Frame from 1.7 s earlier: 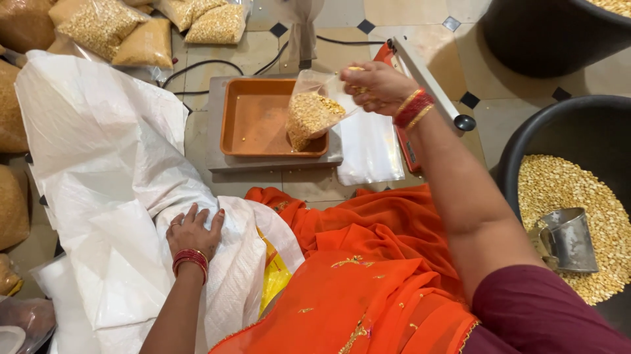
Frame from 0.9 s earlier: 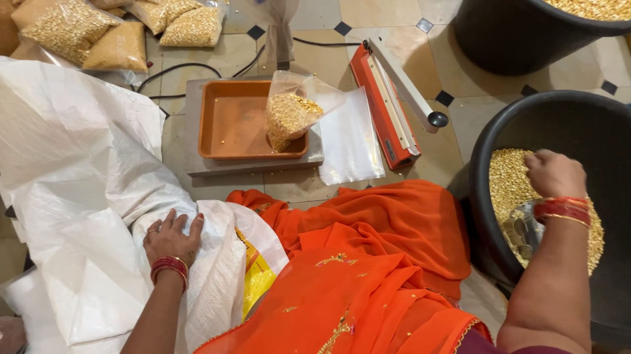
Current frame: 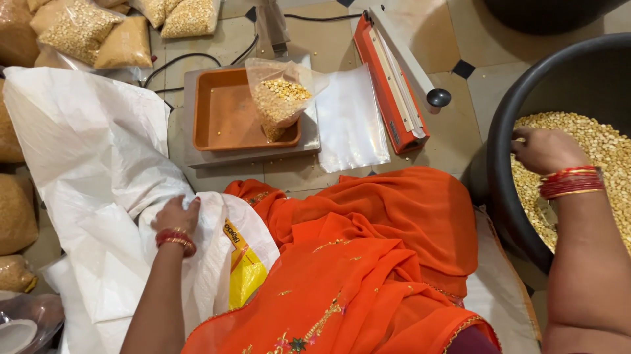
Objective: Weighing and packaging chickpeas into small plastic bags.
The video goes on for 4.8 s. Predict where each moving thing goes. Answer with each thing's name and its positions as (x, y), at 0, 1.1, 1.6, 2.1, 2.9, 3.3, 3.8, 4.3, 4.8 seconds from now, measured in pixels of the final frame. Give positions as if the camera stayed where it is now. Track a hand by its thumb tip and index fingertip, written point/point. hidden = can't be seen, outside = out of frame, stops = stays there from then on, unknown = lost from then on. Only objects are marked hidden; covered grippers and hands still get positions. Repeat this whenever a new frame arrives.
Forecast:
clear plastic bag for chickpeas: (280, 97) (286, 84) (347, 159) (352, 133) (348, 126) (347, 124) (345, 116) (340, 110) (354, 105)
left hand: (200, 194)/(187, 191) (281, 58)/(263, 68) (355, 122)/(328, 128) (363, 127)/(340, 130) (330, 118)/(320, 117) (319, 116)/(320, 115) (311, 81)/(313, 88) (332, 64)/(329, 72) (352, 127)/(338, 103)
right hand: (512, 142)/(516, 137) (396, 141)/(396, 132) (373, 116)/(354, 117) (365, 136)/(358, 121) (377, 119)/(380, 119) (366, 120)/(369, 121) (378, 103)/(375, 110) (363, 111)/(364, 117) (388, 113)/(387, 118)

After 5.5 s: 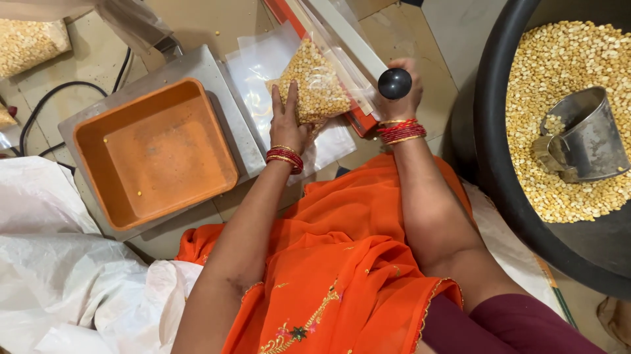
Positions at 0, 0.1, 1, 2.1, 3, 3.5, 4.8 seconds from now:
clear plastic bag for chickpeas: (315, 83) (316, 83) (315, 80) (315, 80) (315, 79) (316, 81) (298, 104)
left hand: (310, 128)/(293, 81) (310, 129)/(293, 81) (306, 156)/(289, 109) (133, 290)/(121, 286) (134, 284)/(121, 281) stops
right hand: (385, 75)/(390, 79) (407, 54)/(410, 53) (372, 60)/(383, 50) (379, 50)/(385, 50) (340, 78)/(333, 95) (320, 81)/(320, 93) (329, 93)/(308, 81)

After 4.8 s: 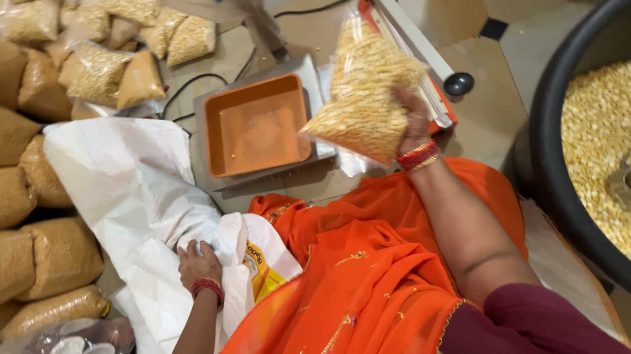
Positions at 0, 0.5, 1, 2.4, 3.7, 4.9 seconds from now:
clear plastic bag for chickpeas: hidden hidden hidden (358, 108) (341, 152) (309, 199)
left hand: (202, 242)/(192, 240) (207, 246)/(197, 243) (210, 244)/(200, 242) (202, 239)/(193, 238) (275, 201)/(289, 200) (325, 232)/(315, 232)

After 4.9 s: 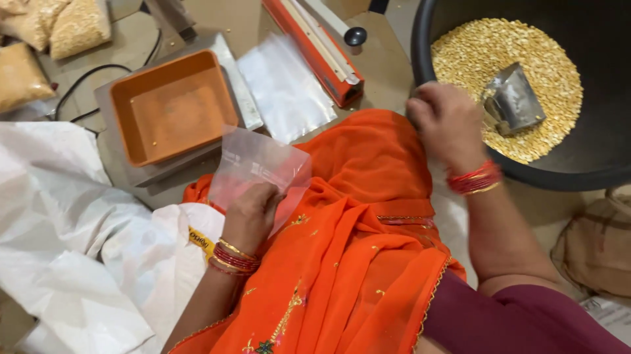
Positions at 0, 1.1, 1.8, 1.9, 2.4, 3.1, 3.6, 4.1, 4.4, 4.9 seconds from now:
clear plastic bag for chickpeas: (260, 174) (274, 174) (277, 171) (279, 172) (278, 171) (239, 201) (252, 193) (293, 165) (304, 171) (314, 170)
steel mug with handle: (515, 99) (515, 99) (515, 99) (515, 99) (515, 99) (515, 99) (515, 99) (515, 99) (515, 99) (510, 119)
large black tub of chickpeas: (532, 79) (538, 79) (534, 79) (538, 79) (495, 67) (495, 67) (495, 67) (578, 92) (582, 120) (542, 101)
left hand: (283, 195)/(272, 197) (274, 197)/(286, 183) (274, 200)/(286, 187) (275, 199)/(286, 186) (269, 198)/(281, 185) (224, 243)/(232, 222) (235, 227)/(244, 204) (293, 205)/(303, 180) (298, 219)/(319, 187) (290, 199)/(301, 167)
right hand: (409, 105)/(415, 98) (428, 128)/(453, 113) (426, 125)/(452, 109) (428, 123)/(454, 109) (393, 115)/(407, 77) (234, 212)/(232, 201) (265, 162)/(264, 161) (447, 160)/(468, 143) (438, 184)/(458, 166) (448, 137)/(468, 134)

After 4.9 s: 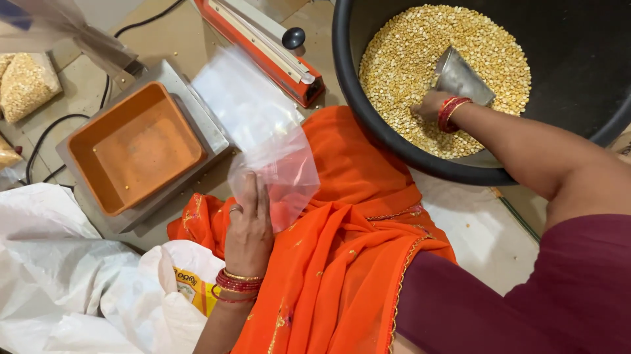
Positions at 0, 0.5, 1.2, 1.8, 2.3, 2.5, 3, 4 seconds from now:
clear plastic bag for chickpeas: (277, 177) (282, 173) (291, 174) (285, 150) (268, 164) (247, 157) (148, 138) (171, 118)
steel mug with handle: (463, 81) (563, 22) (415, 45) (337, 132) (261, 130) (341, 62) (417, 77) outside
left hand: (254, 213)/(256, 179) (257, 211)/(259, 180) (260, 214)/(257, 168) (261, 181)/(253, 136) (263, 186)/(237, 144) (228, 187)/(189, 144) (102, 131)/(29, 87) (177, 140)/(129, 126)
right hand: (411, 112)/(430, 104) (485, 54)/(500, 46) (458, 17)/(461, 22) (386, 81)/(382, 68) (266, 181)/(277, 162) (362, 37)/(366, 29) (418, 75)/(419, 65) outside

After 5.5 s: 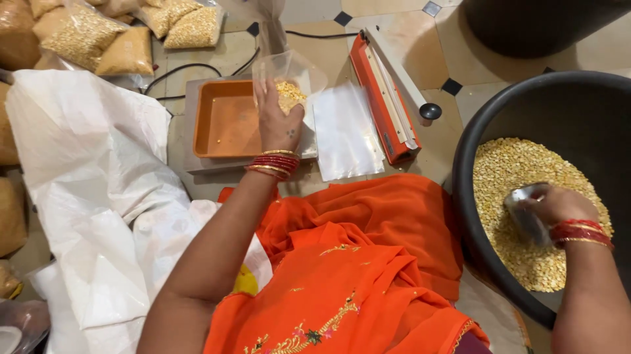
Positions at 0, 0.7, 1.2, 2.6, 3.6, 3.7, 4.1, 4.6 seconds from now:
clear plastic bag for chickpeas: (289, 93) (282, 113) stops
steel mug with handle: (530, 213) (516, 227) stops
left hand: (294, 105)/(260, 71) (183, 232)/(164, 224) (181, 232)/(165, 224) (179, 222)/(166, 216) (179, 223)/(165, 218) (180, 224)/(165, 218) (176, 227)/(160, 221) (177, 223)/(163, 217)
right hand: (524, 196)/(538, 195) (376, 98)/(375, 92) (282, 106)/(287, 107) (514, 176)/(518, 170) (502, 101)/(495, 100) (460, 63)/(451, 62) (298, 75)/(289, 73) (304, 77)/(297, 70)

